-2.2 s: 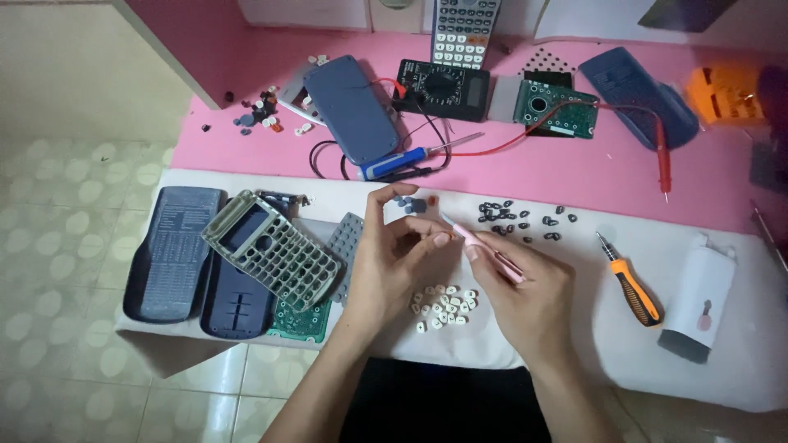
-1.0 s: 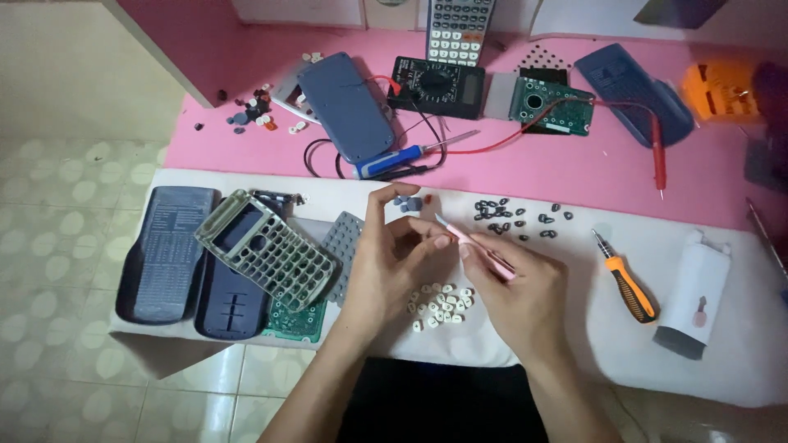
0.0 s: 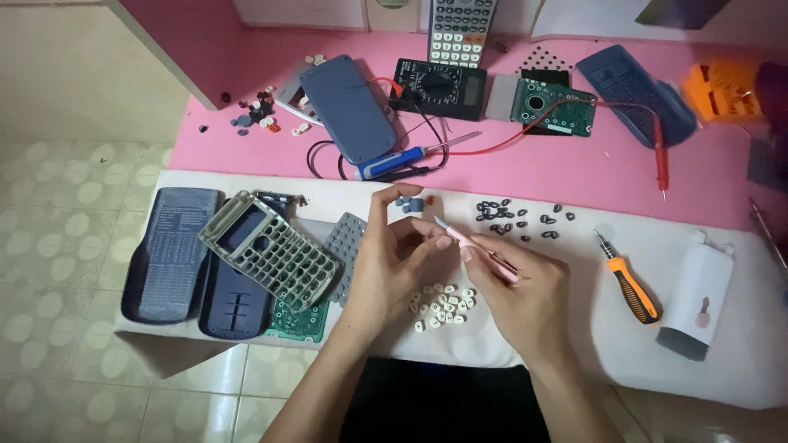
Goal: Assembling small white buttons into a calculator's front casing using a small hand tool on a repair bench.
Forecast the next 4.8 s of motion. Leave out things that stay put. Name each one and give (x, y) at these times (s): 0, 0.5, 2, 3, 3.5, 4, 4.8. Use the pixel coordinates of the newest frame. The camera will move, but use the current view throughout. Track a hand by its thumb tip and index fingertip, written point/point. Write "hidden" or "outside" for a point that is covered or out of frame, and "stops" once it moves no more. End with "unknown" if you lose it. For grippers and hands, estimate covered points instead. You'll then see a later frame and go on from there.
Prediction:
pink pen-shaped cleaning tool: (469, 244) (487, 235) (510, 280) (461, 242) stops
left hand: (452, 240)/(421, 192) (452, 241)/(423, 193) (463, 256)/(432, 187) (451, 239)/(408, 180) (447, 236)/(401, 175) (445, 235)/(397, 173) (442, 231)/(402, 174)
right hand: (466, 251)/(466, 242) (483, 242)/(485, 229) (469, 252)/(466, 238) (464, 252)/(456, 229) (461, 251)/(460, 231) (463, 251)/(459, 233) (461, 255)/(457, 237)

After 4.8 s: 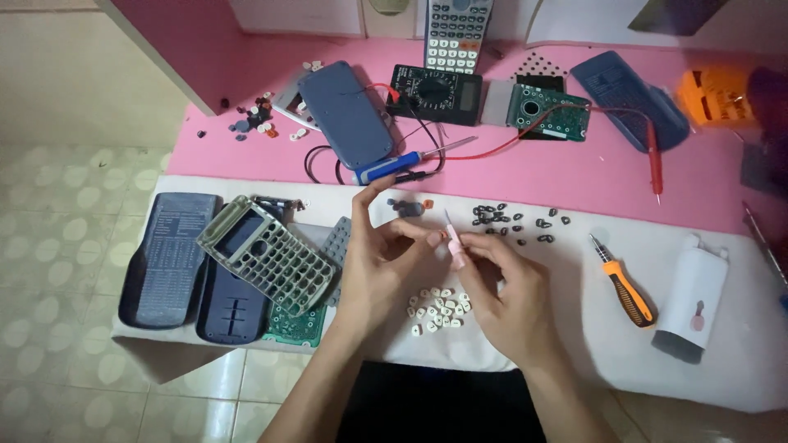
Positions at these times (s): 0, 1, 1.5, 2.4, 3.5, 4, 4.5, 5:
pink pen-shaped cleaning tool: (457, 249) (468, 246) (473, 248) (469, 245) (481, 237) (487, 235) (493, 229) (493, 225)
small orange calculator button: (443, 235) (451, 243) (452, 246) (444, 235) hidden (414, 284) stops
left hand: (441, 236)/(401, 180) (446, 245)/(406, 183) (450, 244)/(418, 189) (441, 239)/(398, 180) (419, 290)/(423, 283) (392, 275)/(404, 257) (432, 206)/(431, 196) (453, 213)/(443, 201)
right hand: (460, 259)/(455, 242) (471, 249)/(464, 232) (477, 248)/(470, 234) (473, 251)/(467, 235) (488, 244)/(481, 224) (492, 246)/(489, 222) (495, 239)/(495, 221) (498, 233)/(497, 213)

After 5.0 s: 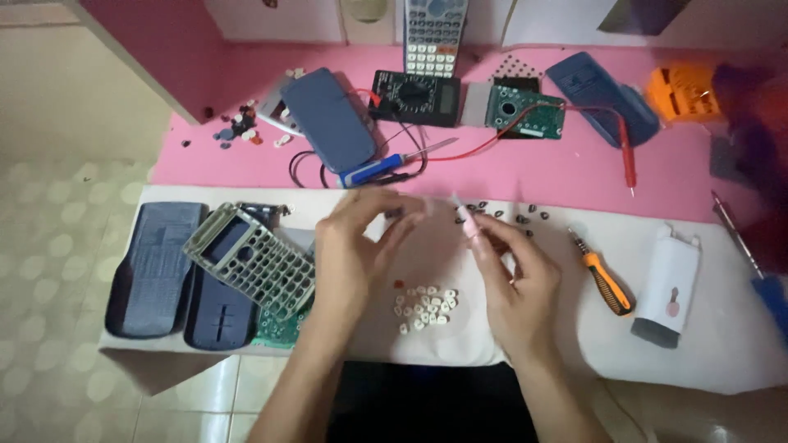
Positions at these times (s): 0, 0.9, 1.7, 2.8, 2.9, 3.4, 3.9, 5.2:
pink pen-shaped cleaning tool: (470, 226) (445, 247) (442, 242) (440, 247) stops
left hand: (431, 217)/(421, 205) (431, 245)/(425, 229) (426, 245)/(401, 231) stops
right hand: (475, 234)/(473, 214) (448, 259)/(446, 242) (446, 251)/(443, 237) (441, 256)/(442, 240) stops

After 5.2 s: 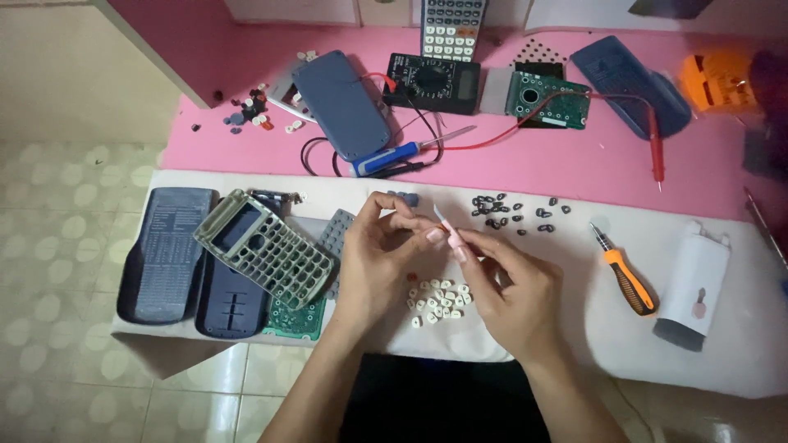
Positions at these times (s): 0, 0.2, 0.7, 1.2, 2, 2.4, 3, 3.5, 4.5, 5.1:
pink pen-shaped cleaning tool: (456, 239) (457, 240) (458, 238) (457, 242) (457, 237) (457, 236) (473, 230) (463, 239) (469, 233) (460, 239)
left hand: (445, 233)/(415, 216) (443, 232)/(415, 216) (447, 233)/(418, 216) (450, 238)/(419, 217) (447, 235)/(417, 215) (445, 234)/(415, 215) (436, 230)/(430, 212) (442, 233)/(438, 213) (451, 244)/(421, 209) (452, 240)/(426, 198)
right hand: (460, 248)/(458, 234) (460, 251)/(458, 237) (464, 248)/(462, 232) (461, 252)/(459, 234) (460, 249)/(459, 230) (460, 248)/(461, 229) (477, 241)/(473, 223) (467, 250)/(466, 232) (471, 240)/(471, 223) (463, 251)/(464, 233)

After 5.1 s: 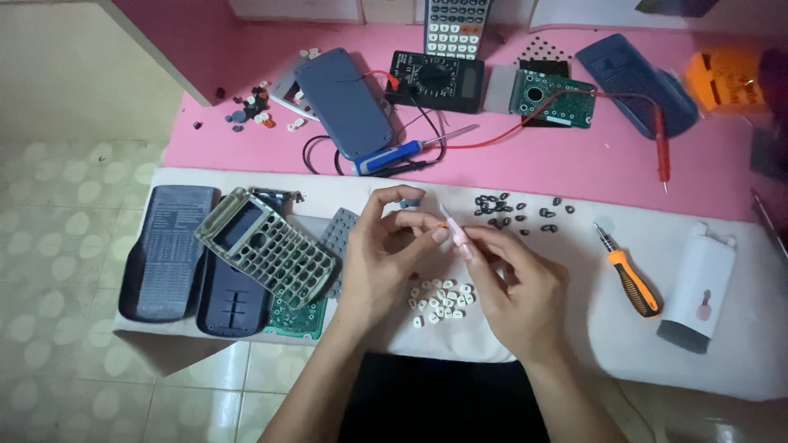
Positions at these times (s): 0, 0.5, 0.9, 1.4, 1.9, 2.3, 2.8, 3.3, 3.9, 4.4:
left hand: (452, 237)/(426, 195) (452, 238)/(428, 198) (450, 239)/(424, 198) (449, 234)/(441, 210) (451, 235)/(445, 219) (450, 241)/(421, 201) (452, 240)/(420, 202) (449, 241)/(419, 203) (449, 240)/(422, 204) (448, 239)/(429, 208)
right hand: (463, 249)/(465, 231) (459, 247)/(460, 232) (465, 245)/(466, 230) (478, 238)/(479, 225) (471, 246)/(472, 230) (466, 247)/(464, 231) (467, 246)/(467, 229) (467, 248)/(466, 229) (464, 248)/(467, 231) (458, 251)/(460, 241)

